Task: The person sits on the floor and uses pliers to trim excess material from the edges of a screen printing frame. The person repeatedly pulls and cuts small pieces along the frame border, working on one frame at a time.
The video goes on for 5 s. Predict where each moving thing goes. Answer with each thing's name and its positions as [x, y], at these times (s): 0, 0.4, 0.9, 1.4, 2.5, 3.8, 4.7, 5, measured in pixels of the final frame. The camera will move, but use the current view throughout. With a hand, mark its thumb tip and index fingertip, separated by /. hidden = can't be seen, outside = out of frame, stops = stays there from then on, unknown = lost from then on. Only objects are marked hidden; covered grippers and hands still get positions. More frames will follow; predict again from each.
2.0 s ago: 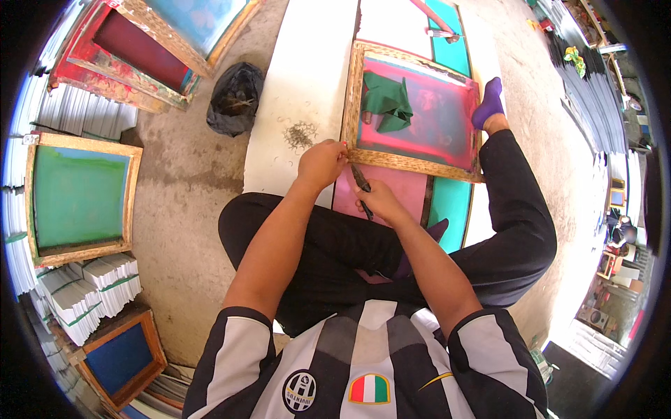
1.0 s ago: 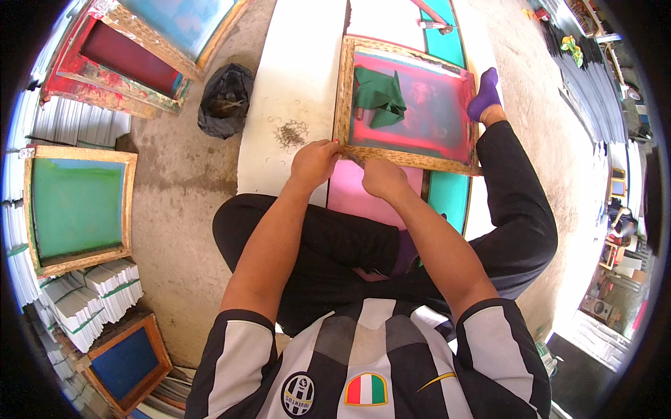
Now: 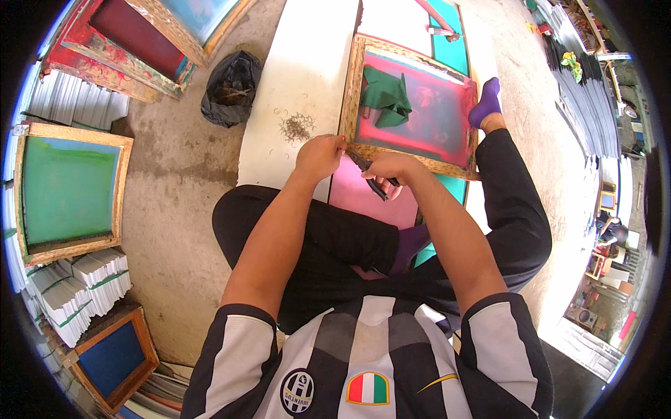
black-handled pliers: [368, 172] [375, 170] [356, 169] [360, 169] [360, 176] [358, 172] [369, 159] [357, 161]
left hand: [341, 150]/[341, 148] [340, 149]/[342, 147] [336, 151]/[339, 147] [336, 154]/[337, 148] [303, 131]/[292, 132] [340, 136]/[335, 135] [337, 127]/[334, 131] [338, 128]/[334, 132]
right hand: [364, 177]/[370, 175] [368, 177]/[378, 179] [358, 179]/[364, 177] [355, 177]/[358, 182] [350, 178]/[345, 181] [350, 170]/[350, 174] [361, 165]/[370, 173] [354, 168]/[359, 176]

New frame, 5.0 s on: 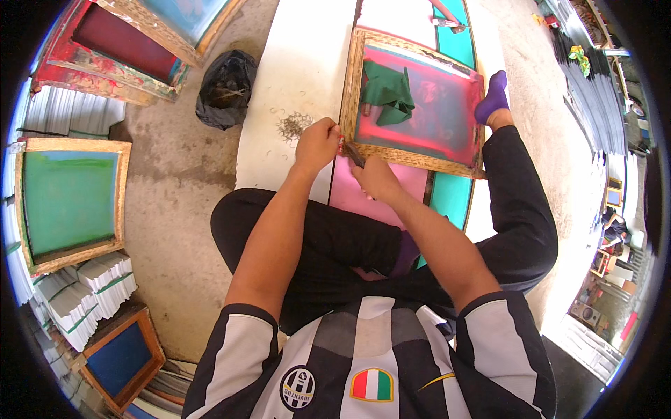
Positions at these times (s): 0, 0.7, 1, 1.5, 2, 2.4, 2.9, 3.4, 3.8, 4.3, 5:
black-handled pliers: [358, 159] [337, 171] [349, 183] [357, 176] [358, 175] [350, 166] [335, 180] [364, 179] [382, 188] [393, 193] [393, 193]
green cloth: [389, 92] [389, 92] [389, 92] [389, 92] [389, 92] [389, 92] [389, 92] [389, 92] [389, 92] [386, 86] [430, 102]
red-handled screwdriver: [367, 109] [367, 109] [367, 109] [367, 109] [367, 109] [367, 109] [367, 109] [367, 109] [367, 109] [367, 109] [376, 94]
left hand: [337, 126]/[334, 129] [328, 140]/[324, 148] [308, 130]/[299, 129] [310, 123]/[303, 125] [314, 122]/[308, 127] [320, 125]/[313, 129] [320, 133]/[315, 141] [338, 144]/[337, 139] [341, 149]/[340, 145] [330, 152]/[330, 148] [333, 151]/[335, 148]
right hand: [355, 167]/[360, 174] [326, 178]/[336, 181] [339, 170]/[331, 180] [346, 163]/[341, 175] [345, 167]/[346, 180] [342, 170]/[350, 172] [323, 180]/[327, 191] [351, 179]/[356, 189] [368, 191]/[383, 179] [377, 120]/[383, 108] [359, 105]/[364, 96]

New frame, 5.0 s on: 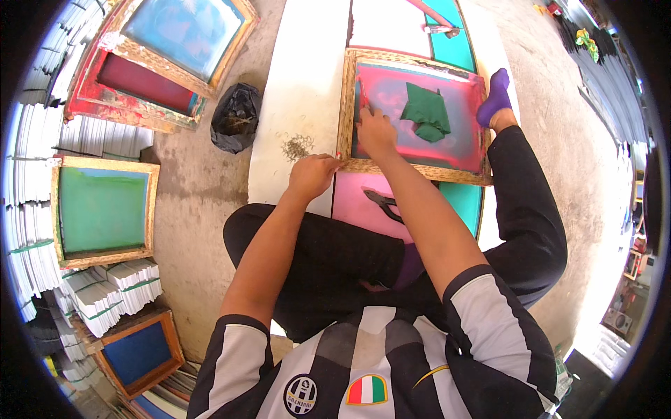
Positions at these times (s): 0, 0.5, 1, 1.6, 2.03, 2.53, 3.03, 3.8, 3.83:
red-handled screwdriver: [370, 110] [358, 178] [354, 195] [350, 191] [357, 187] [366, 187] [381, 183] stops
left hand: [337, 169]/[340, 165] [341, 165]/[338, 159] [341, 165]/[337, 162] [341, 166]/[337, 162] [340, 165]/[336, 163] [342, 160]/[335, 158] [361, 175]/[362, 157] [358, 167]/[360, 163] [359, 167]/[360, 164]
right hand: [361, 123]/[366, 114] [360, 179]/[367, 176] [355, 199]/[359, 196] [355, 190]/[348, 193] [358, 190]/[363, 187] [368, 190]/[372, 184] [380, 197]/[385, 179] stops

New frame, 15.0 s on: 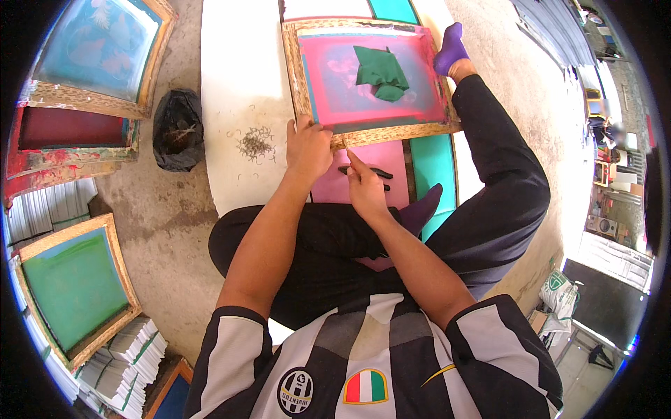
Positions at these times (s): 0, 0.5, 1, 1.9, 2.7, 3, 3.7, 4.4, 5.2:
red-handled screwdriver: [350, 158] [351, 158] [349, 156] [344, 159] [345, 158] [344, 159] [347, 159] [331, 165] [325, 170]
left hand: [329, 150]/[327, 137] [326, 150]/[329, 136] [333, 149]/[327, 141] [330, 149]/[327, 141] [330, 152]/[328, 138] [330, 154]/[328, 137] [299, 135]/[285, 144] [307, 140]/[292, 149] [307, 139]/[292, 147]
right hand: [350, 171]/[352, 151] [351, 167]/[352, 149] [353, 172]/[351, 152] [340, 168]/[347, 151] [341, 171]/[345, 153] [342, 170]/[343, 153] [346, 169]/[345, 152] [334, 177]/[332, 159] [325, 173]/[319, 174]

